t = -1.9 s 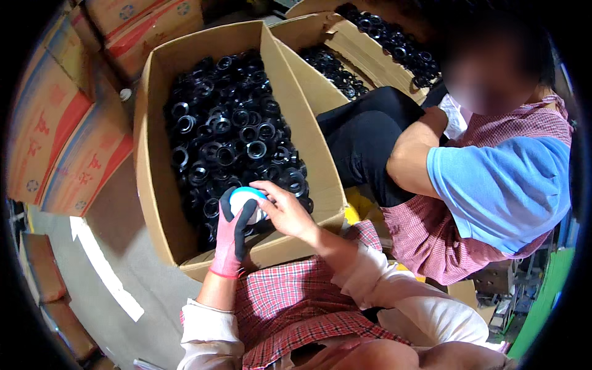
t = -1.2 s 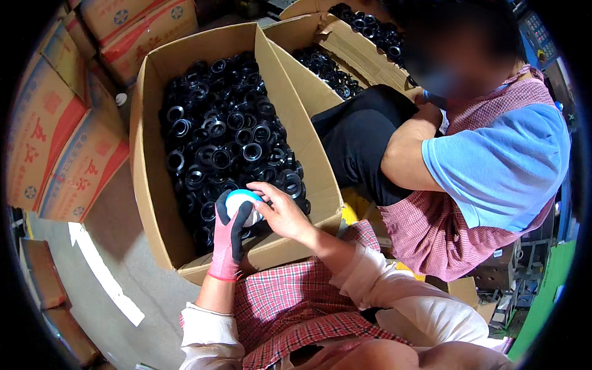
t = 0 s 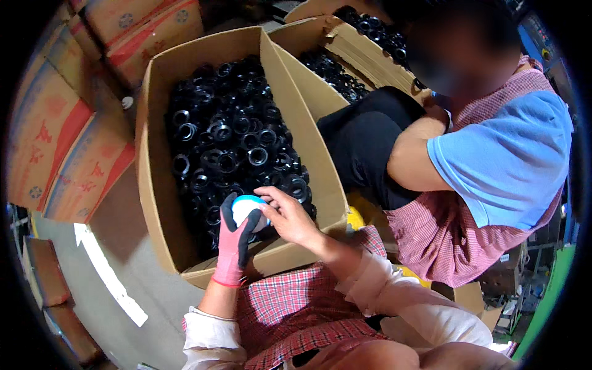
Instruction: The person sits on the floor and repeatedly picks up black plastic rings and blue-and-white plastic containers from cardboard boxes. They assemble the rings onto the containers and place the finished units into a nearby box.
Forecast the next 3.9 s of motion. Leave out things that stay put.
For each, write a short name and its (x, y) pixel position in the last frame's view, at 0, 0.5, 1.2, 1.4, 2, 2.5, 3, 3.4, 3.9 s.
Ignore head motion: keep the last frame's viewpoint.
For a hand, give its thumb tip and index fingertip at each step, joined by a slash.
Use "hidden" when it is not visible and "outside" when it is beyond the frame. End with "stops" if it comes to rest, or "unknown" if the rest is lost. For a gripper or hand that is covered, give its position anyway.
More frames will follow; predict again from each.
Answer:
left hand: (257, 212)/(235, 194) (258, 211)/(239, 195) (249, 207)/(238, 193) (252, 208)/(234, 196) (247, 204)/(232, 194) (268, 212)/(234, 188) (259, 209)/(229, 188) (249, 206)/(225, 191) (247, 207)/(231, 195)
right hand: (262, 206)/(257, 191) (265, 207)/(258, 192) (264, 201)/(259, 192) (261, 210)/(256, 200) (267, 184)/(279, 151) (336, 12)/outside (273, 55)/(291, 37) (327, 195)/(321, 185) (327, 174)/(334, 156)

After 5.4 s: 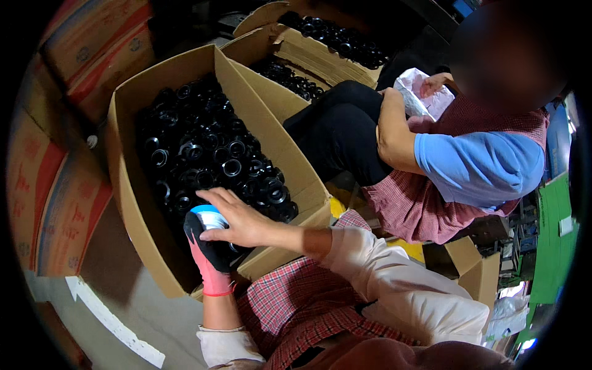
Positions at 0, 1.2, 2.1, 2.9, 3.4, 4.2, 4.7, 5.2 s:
blue-and-white round plastic container: (209, 218) (233, 211) (238, 222) (241, 218) (241, 218) (230, 224) (233, 226) (234, 222)
left hand: (188, 222)/(199, 210) (235, 215)/(222, 209) (231, 225)/(224, 212) (234, 221)/(228, 212) (233, 220)/(226, 211) (240, 224)/(225, 216) (237, 225)/(217, 215) (246, 225)/(228, 217)
right hand: (206, 235)/(201, 193) (237, 204)/(230, 194) (253, 228)/(242, 201) (254, 238)/(238, 201) (253, 239)/(241, 202) (250, 228)/(242, 193) (246, 222)/(244, 215) (245, 216)/(243, 213)

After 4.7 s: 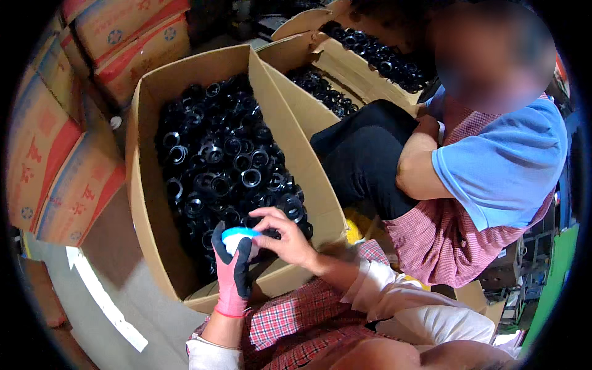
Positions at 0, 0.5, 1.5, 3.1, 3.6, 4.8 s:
blue-and-white round plastic container: (240, 241) (243, 238) (240, 235) (243, 246) (244, 245) (181, 226)
left hand: (245, 241)/(226, 226) (255, 243)/(238, 231) (252, 238)/(231, 221) (242, 245)/(239, 234) (237, 239)/(238, 233) (158, 217)/(173, 212)
right hand: (255, 240)/(255, 232) (255, 234)/(255, 230) (258, 233)/(255, 230) (255, 245)/(251, 237) (261, 237)/(255, 220) (254, 225)/(255, 232)

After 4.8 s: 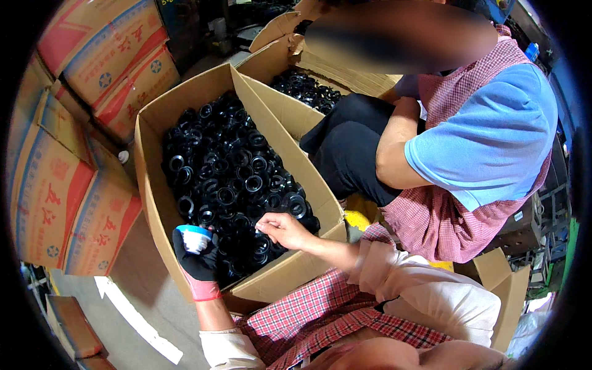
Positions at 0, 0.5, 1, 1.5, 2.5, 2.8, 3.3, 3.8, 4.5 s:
blue-and-white round plastic container: (194, 238) (235, 239) (248, 241) stops
left hand: (174, 233)/(186, 227) (214, 232)/(230, 228) (233, 232)/(243, 230) stops

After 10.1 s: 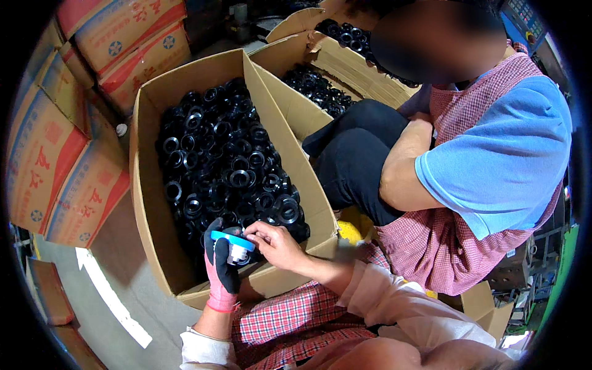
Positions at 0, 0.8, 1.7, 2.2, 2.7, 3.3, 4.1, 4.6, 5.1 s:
blue-and-white round plastic container: (234, 246) (230, 245) (219, 245) (214, 246) (218, 244) (219, 242) (220, 243) (229, 242) (229, 233)
left hand: (220, 240)/(221, 222) (215, 239)/(219, 221) (211, 240)/(213, 230) (217, 242)/(199, 228) (218, 240)/(209, 230) (218, 240)/(211, 230) (204, 239)/(213, 231) (228, 246)/(220, 223) (218, 233)/(227, 227)
right hand: (249, 237)/(246, 234) (247, 238)/(245, 234) (243, 233)/(243, 233) (232, 248)/(231, 241) (233, 248)/(232, 239) (234, 247)/(235, 240) (233, 253)/(232, 239) (245, 247)/(238, 229) (242, 245)/(237, 225)

